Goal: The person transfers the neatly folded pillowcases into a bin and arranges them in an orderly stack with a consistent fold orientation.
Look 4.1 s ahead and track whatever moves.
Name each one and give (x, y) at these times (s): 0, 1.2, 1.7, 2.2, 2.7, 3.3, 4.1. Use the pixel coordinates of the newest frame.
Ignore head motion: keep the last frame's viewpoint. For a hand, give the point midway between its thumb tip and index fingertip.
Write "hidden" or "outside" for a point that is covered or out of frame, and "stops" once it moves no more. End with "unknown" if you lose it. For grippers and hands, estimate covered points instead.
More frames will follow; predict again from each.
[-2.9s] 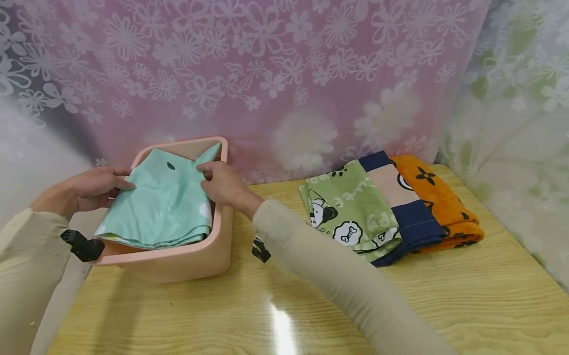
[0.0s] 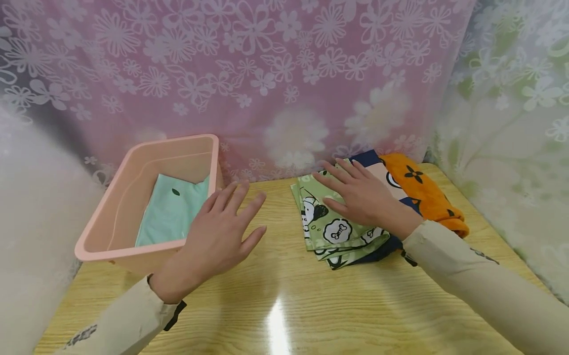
left hand: (270, 210) (292, 213) (294, 206) (295, 208) (295, 206) (300, 204) (314, 208)
right hand: (325, 188) (364, 184) (376, 177) (374, 184) (376, 186) (370, 190) (371, 194)

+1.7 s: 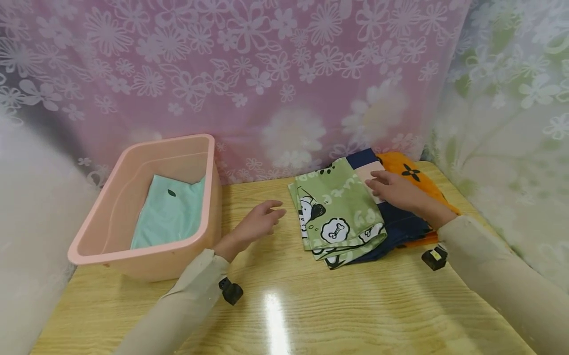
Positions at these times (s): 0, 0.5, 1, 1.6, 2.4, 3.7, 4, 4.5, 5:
left hand: (291, 206) (293, 208) (293, 206) (297, 204) (312, 207) (312, 211) (313, 209) (311, 209) (308, 210)
right hand: (373, 176) (372, 183) (373, 185) (367, 189) (368, 193) stops

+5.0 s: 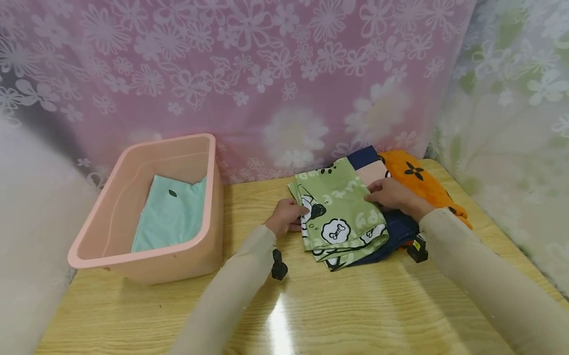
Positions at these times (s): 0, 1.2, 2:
green cartoon dog pillowcase: (340, 209) (339, 199) (335, 187)
left hand: (310, 210) (307, 192) (298, 178)
right hand: (370, 196) (370, 181) (372, 167)

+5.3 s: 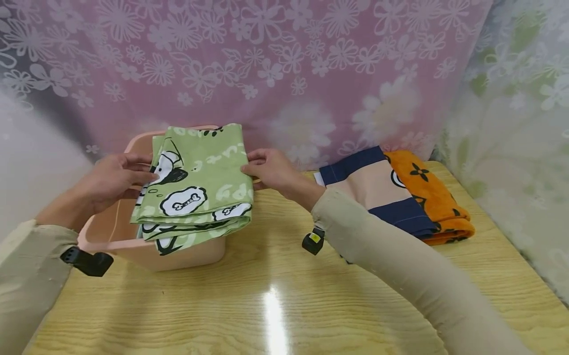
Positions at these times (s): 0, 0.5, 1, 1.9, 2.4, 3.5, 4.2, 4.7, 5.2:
green cartoon dog pillowcase: (196, 182) (172, 178) (163, 186) (162, 187) (162, 188) (161, 188) (173, 205) stops
left hand: (166, 168) (146, 160) (144, 170) (141, 176) (142, 176) (141, 177) (141, 174) (164, 166) (192, 155)
right hand: (248, 165) (223, 159) (207, 159) (205, 164) (205, 164) (203, 164) (201, 163) (206, 170) (243, 163)

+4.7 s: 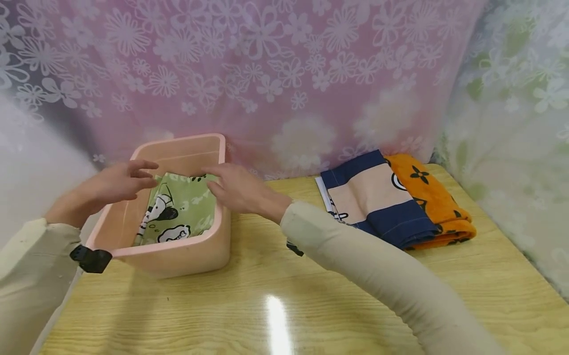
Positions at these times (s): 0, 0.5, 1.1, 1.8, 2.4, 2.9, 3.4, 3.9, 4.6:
left hand: (169, 173) (196, 161) (240, 178) (279, 198) (305, 207) (309, 208) (314, 208) (327, 209) (328, 203)
right hand: (210, 175) (245, 168) (293, 171) (333, 181) unknown

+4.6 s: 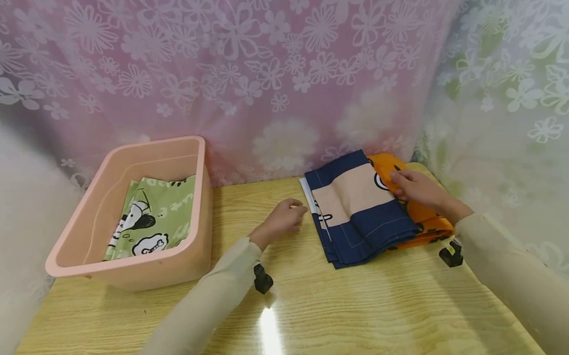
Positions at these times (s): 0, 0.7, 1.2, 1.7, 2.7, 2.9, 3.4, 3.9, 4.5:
navy and peach pillowcase: (358, 205) (358, 205) (357, 204) (355, 202) (348, 202) (350, 203) (351, 203) (343, 203) (327, 205)
left hand: (312, 205) (317, 207) (328, 211) (333, 210) (330, 211) (329, 211) (326, 209) (319, 203) (307, 188)
right hand: (395, 176) (387, 186) (383, 190) unknown

